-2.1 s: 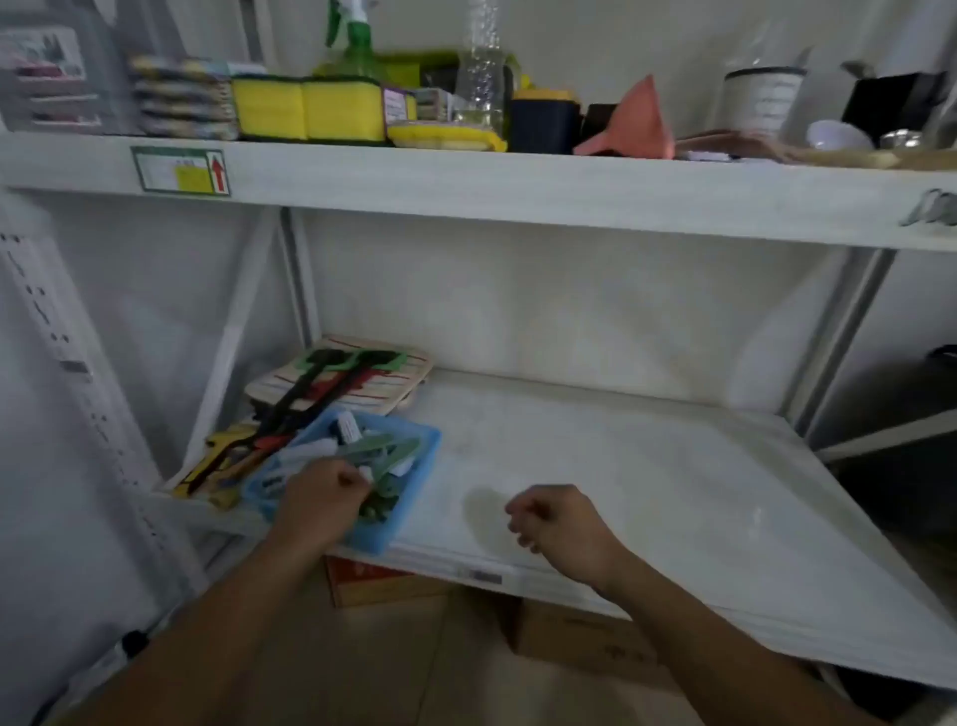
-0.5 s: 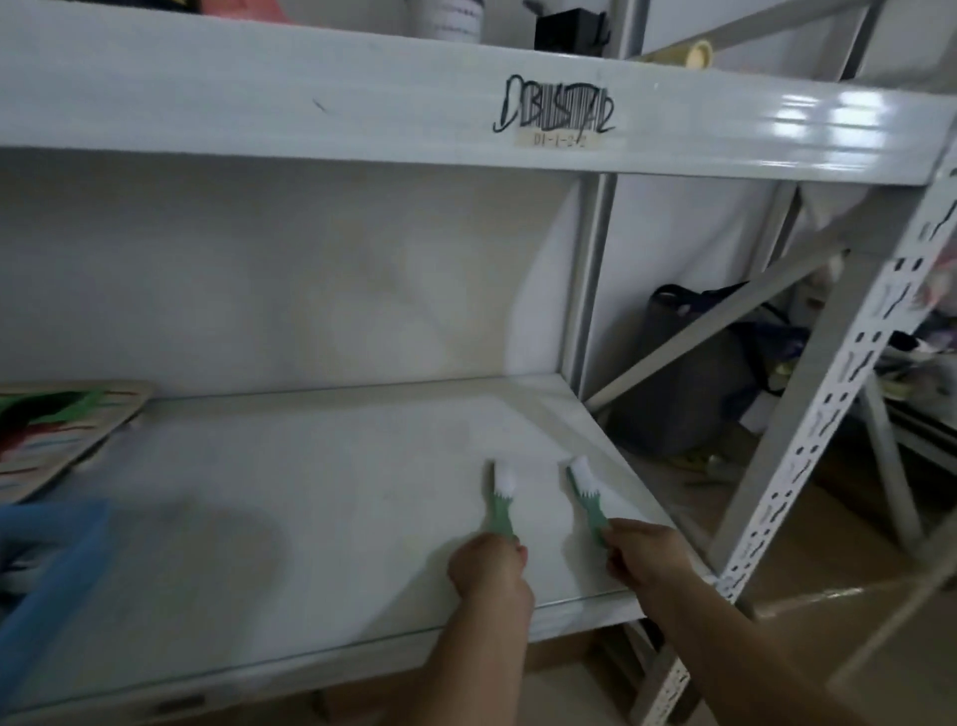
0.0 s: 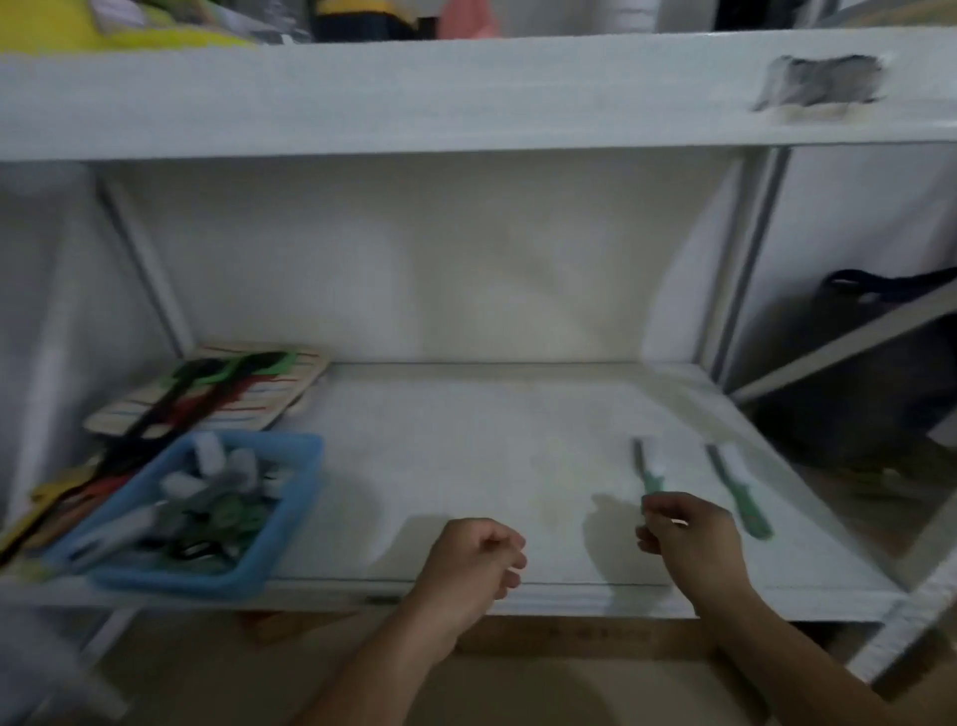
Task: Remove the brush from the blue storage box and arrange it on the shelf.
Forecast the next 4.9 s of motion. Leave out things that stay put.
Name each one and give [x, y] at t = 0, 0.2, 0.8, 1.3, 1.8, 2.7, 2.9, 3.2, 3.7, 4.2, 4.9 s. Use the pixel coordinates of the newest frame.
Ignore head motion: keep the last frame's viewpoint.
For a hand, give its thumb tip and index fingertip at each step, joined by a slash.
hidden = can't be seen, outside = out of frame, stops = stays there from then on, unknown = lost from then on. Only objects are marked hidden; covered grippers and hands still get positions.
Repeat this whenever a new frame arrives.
gray-blue brush: hidden hidden hidden [284, 415] [709, 472] [716, 485] stops
short green brush: hidden hidden hidden [224, 456] [470, 439] [611, 450] stops
long green brush: hidden hidden hidden hidden hidden hidden hidden hidden [246, 499] [449, 417] [893, 615]
short green brush: hidden hidden hidden hidden hidden hidden hidden hidden hidden [213, 454] [676, 571]
left hand: [512, 540]/[529, 546] [331, 533]/[343, 542] [178, 525]/[169, 545] [219, 490]/[197, 503] [462, 480]/[473, 491] [554, 530]/[567, 539] [380, 526]/[389, 542] [166, 518]/[153, 545] [208, 536]/[210, 527] [212, 472]/[211, 475] [671, 594]/[665, 563]
right hand: [659, 518]/[646, 509] [488, 494]/[477, 491] [215, 499]/[205, 488] [296, 445]/[297, 460] [723, 521]/[712, 515] [726, 538]/[704, 506] [581, 504]/[554, 484] [321, 476]/[307, 474] [260, 511]/[260, 496] [469, 460]/[466, 461] [945, 679]/[944, 683]

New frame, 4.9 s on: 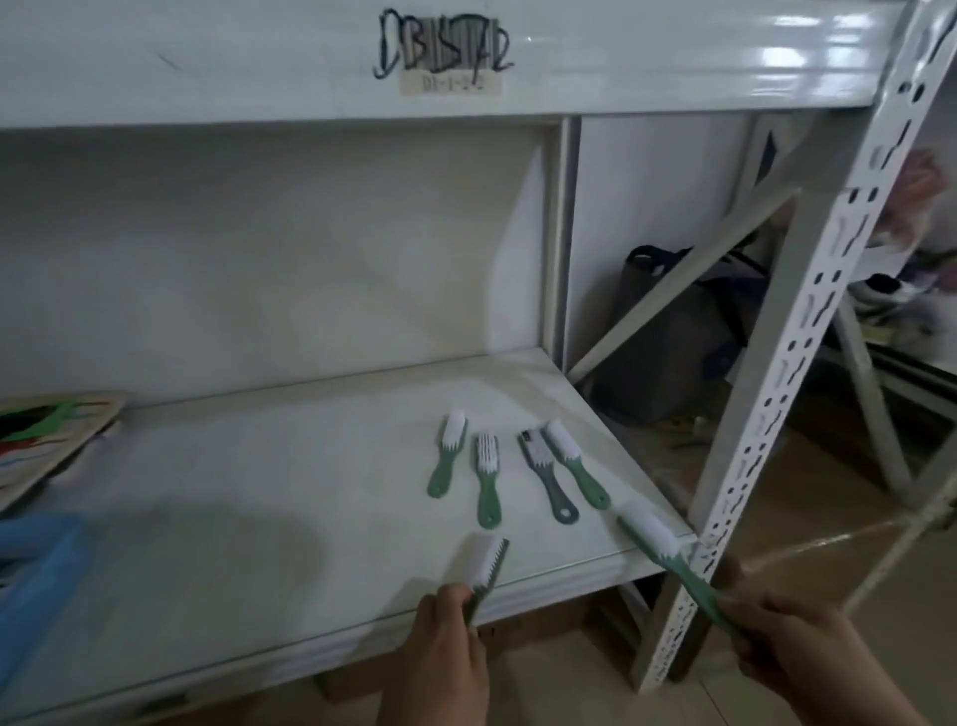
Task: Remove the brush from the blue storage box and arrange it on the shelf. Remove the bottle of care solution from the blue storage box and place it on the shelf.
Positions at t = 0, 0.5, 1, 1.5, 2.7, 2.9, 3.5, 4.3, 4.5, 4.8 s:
long green brush: [676, 564] [588, 480] [571, 477] stops
short green brush: [484, 576] [499, 483] [485, 501] stops
long green brush: hidden hidden hidden hidden outside [127, 563] [448, 526] [465, 509] stops
long green brush: hidden hidden hidden outside [130, 524] [372, 530] [535, 505] [519, 504] stops
left hand: [476, 605]/[474, 571] [495, 511]/[493, 491] [370, 571]/[381, 577] outside outside [33, 622]/[55, 615] [420, 566]/[428, 574] outside outside outside
right hand: [713, 616]/[713, 619] [615, 516]/[609, 518] [525, 518]/[512, 507] [5, 591]/outside [157, 547]/[147, 555] [393, 574]/[379, 564] [566, 543]/[562, 534] [226, 556]/[211, 559] [7, 600]/outside outside

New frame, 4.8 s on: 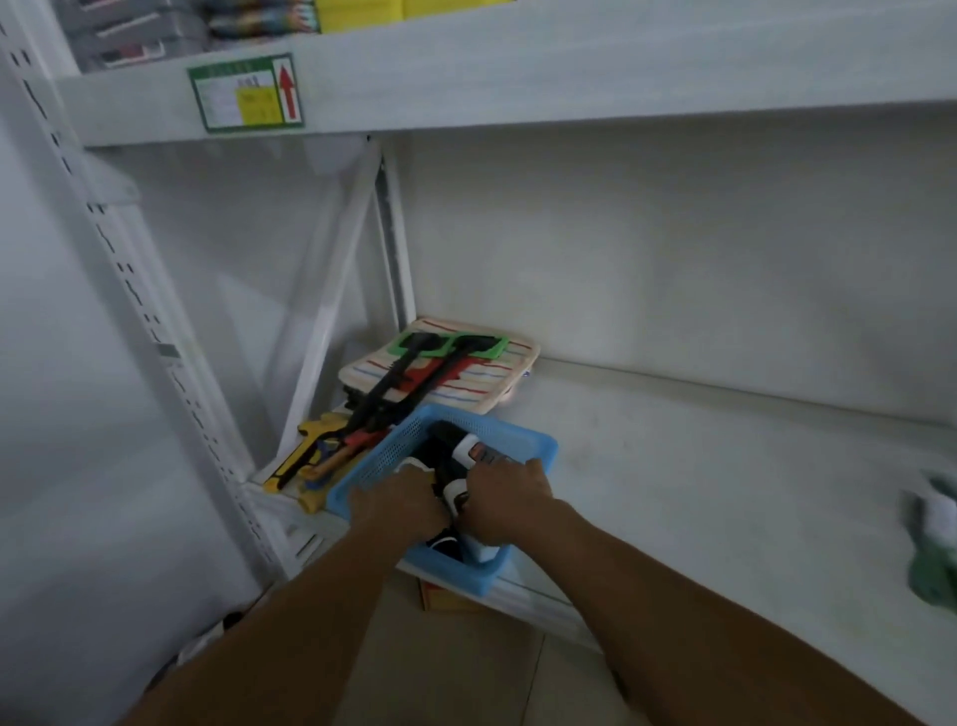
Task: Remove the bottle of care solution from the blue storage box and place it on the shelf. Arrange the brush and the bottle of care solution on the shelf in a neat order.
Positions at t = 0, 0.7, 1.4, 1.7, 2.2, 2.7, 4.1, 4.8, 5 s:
black and yellow tube: [440, 531] [510, 396] [782, 531] stops
white bottle with black cap: [464, 512] [668, 431] [909, 560] [912, 563] [901, 564] stops
white bottle with black cap: [470, 448] [470, 448] [470, 448] [470, 448] [470, 448] [466, 456] [834, 470] [830, 457] [830, 457]
white bottle with black cap: [419, 488] [419, 488] [419, 488] [419, 488] [419, 488] [419, 473] [733, 447] stops
left hand: [451, 504]/[427, 501] [529, 429]/[513, 395] [781, 567]/[780, 527] [732, 577]/[725, 510] [435, 477]/[439, 482] [424, 493]/[416, 485] [738, 474]/[727, 442] outside outside
right hand: [466, 515]/[476, 496] [620, 483]/[668, 451] [857, 596]/[936, 581] [872, 608]/outside [570, 502]/[571, 444] [487, 500]/[485, 469] [843, 503]/[824, 475] outside outside

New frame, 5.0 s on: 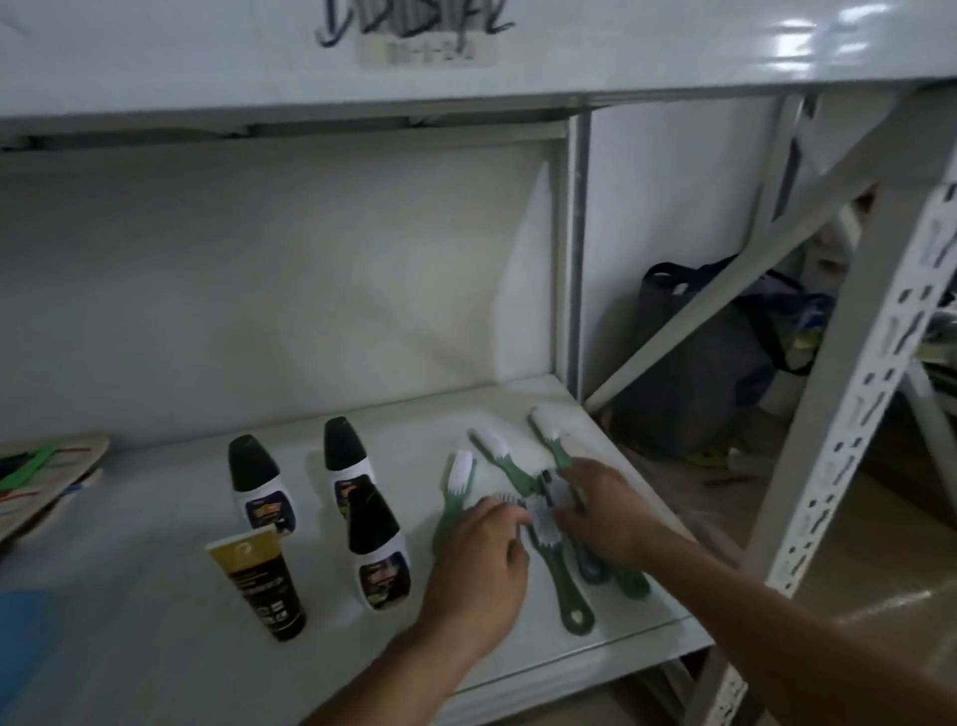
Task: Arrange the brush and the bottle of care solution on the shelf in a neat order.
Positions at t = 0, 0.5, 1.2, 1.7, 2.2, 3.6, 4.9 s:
short green brush: [453, 498] [462, 460] [464, 456] [464, 456] [464, 456] [474, 460] [474, 454]
short green brush: [502, 565] [502, 565] [502, 565] [502, 565] hidden [440, 462] [439, 461]
long green brush: [511, 512] [511, 512] [505, 567] [492, 562] [531, 577] [526, 570] [526, 570]
left hand: [516, 531]/[535, 512] [482, 477]/[473, 480] [500, 490]/[499, 496] [477, 527]/[461, 498] [468, 534]/[459, 509] [484, 514]/[481, 469] [495, 509]/[494, 475]
right hand: [551, 505]/[556, 473] [539, 469]/[532, 469] [525, 449]/[531, 451] [558, 454]/[564, 450] [509, 522]/[510, 518] [506, 480]/[523, 509] [547, 452]/[555, 448]

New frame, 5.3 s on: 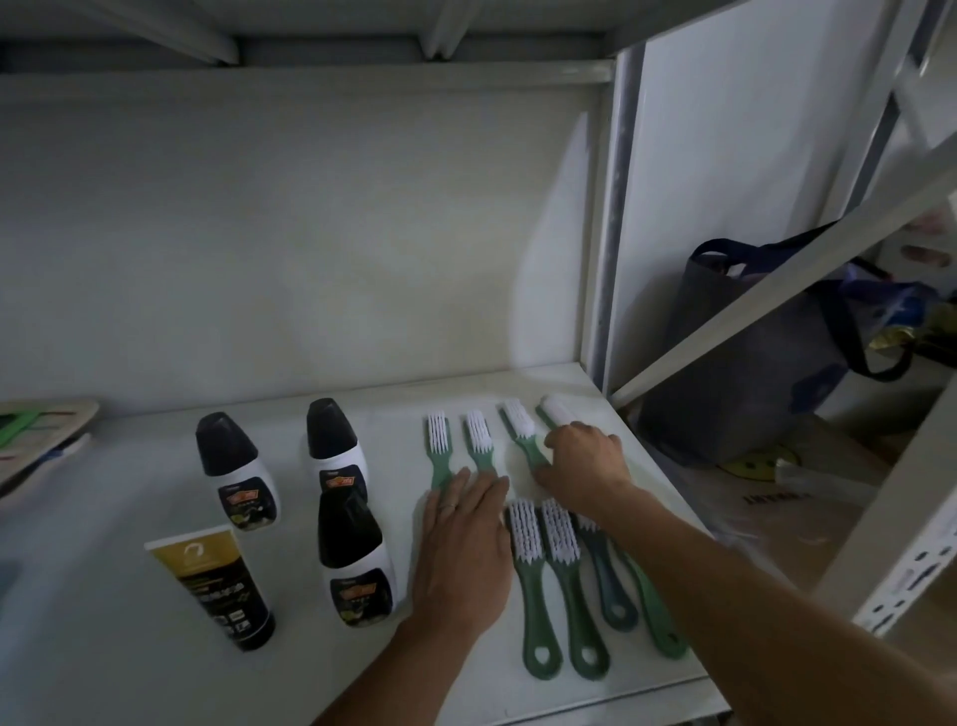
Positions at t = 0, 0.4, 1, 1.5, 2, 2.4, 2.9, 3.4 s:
short green brush: [562, 422] [576, 440] [576, 440] [576, 440] [576, 440] [576, 440] [576, 440] [568, 429]
gray-blue brush: [606, 566] [606, 566] [606, 566] [598, 575] [582, 569] [586, 580] stops
long green brush: [652, 602] [652, 602] [652, 602] [647, 572] [646, 569] [642, 563] [644, 568] [643, 571]
long green brush: [534, 588] [492, 564] [451, 569] [456, 587] [455, 587] [456, 588] [455, 580] [459, 615]
long green brush: [573, 588] [560, 614] [517, 622] [518, 600] [521, 597] [523, 600] [524, 590] [509, 601]
left hand: [499, 512]/[508, 469] [520, 630]/[506, 559] [478, 667]/[462, 583] [560, 717]/[553, 661] [558, 698]/[557, 645] [560, 698]/[553, 641] [562, 700]/[554, 642] outside/[541, 687]
right hand: [544, 459]/[549, 455] [546, 563]/[539, 550] [525, 587]/[507, 564] [634, 708]/[608, 700] [616, 689]/[590, 678] [680, 644]/[664, 646] [658, 547]/[642, 535] [590, 455]/[599, 447]

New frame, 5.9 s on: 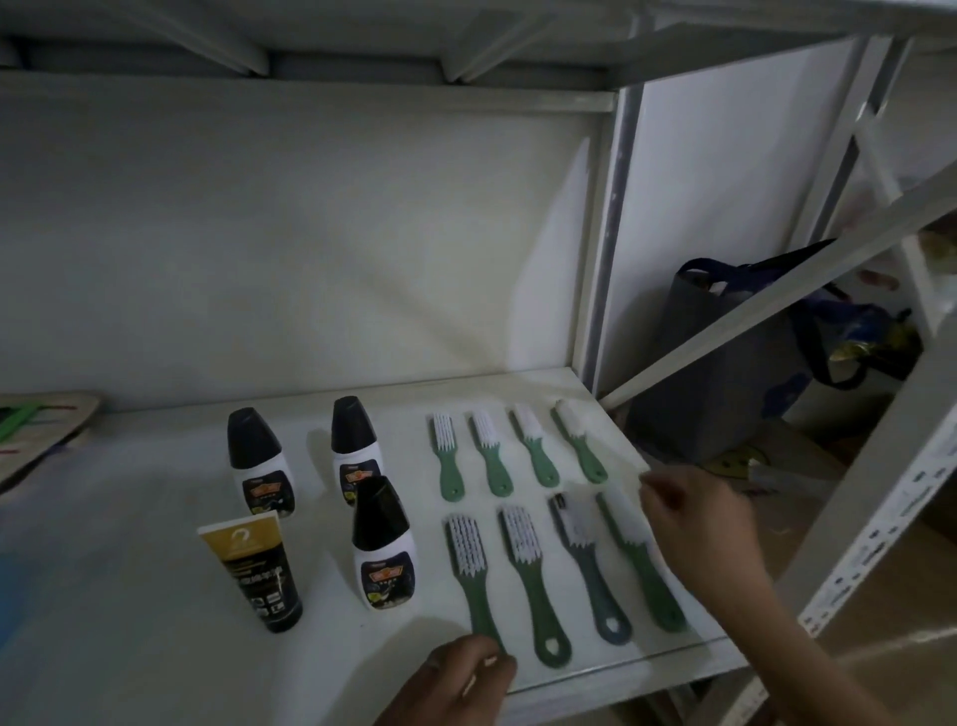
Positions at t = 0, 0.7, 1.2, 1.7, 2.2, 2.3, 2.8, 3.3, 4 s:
black and yellow tube: [256, 570] [256, 570] [259, 571] [282, 573] [282, 576] [286, 579] stops
white bottle with black cap: [356, 449] [356, 449] [356, 449] [356, 449] [356, 449] [356, 449] [355, 452] [387, 470] [385, 470]
white bottle with black cap: [260, 463] [260, 463] [260, 463] [260, 463] [260, 463] [260, 463] [255, 466] [282, 481] [301, 477]
left hand: [514, 687]/[514, 668] outside/[512, 646] [270, 649]/[247, 566] [300, 635]/[302, 592] [300, 649]/[301, 599] [279, 661]/[291, 591] [276, 531]/[274, 480] [294, 535]/[308, 520] [270, 549]/[286, 509]
right hand: [648, 491]/[638, 503] [677, 664]/[669, 595] [402, 610]/[405, 524] [373, 630]/[372, 584] [396, 627]/[379, 588] [442, 600]/[396, 557] [374, 504]/[364, 462] [404, 508]/[384, 507] [431, 508]/[417, 445]

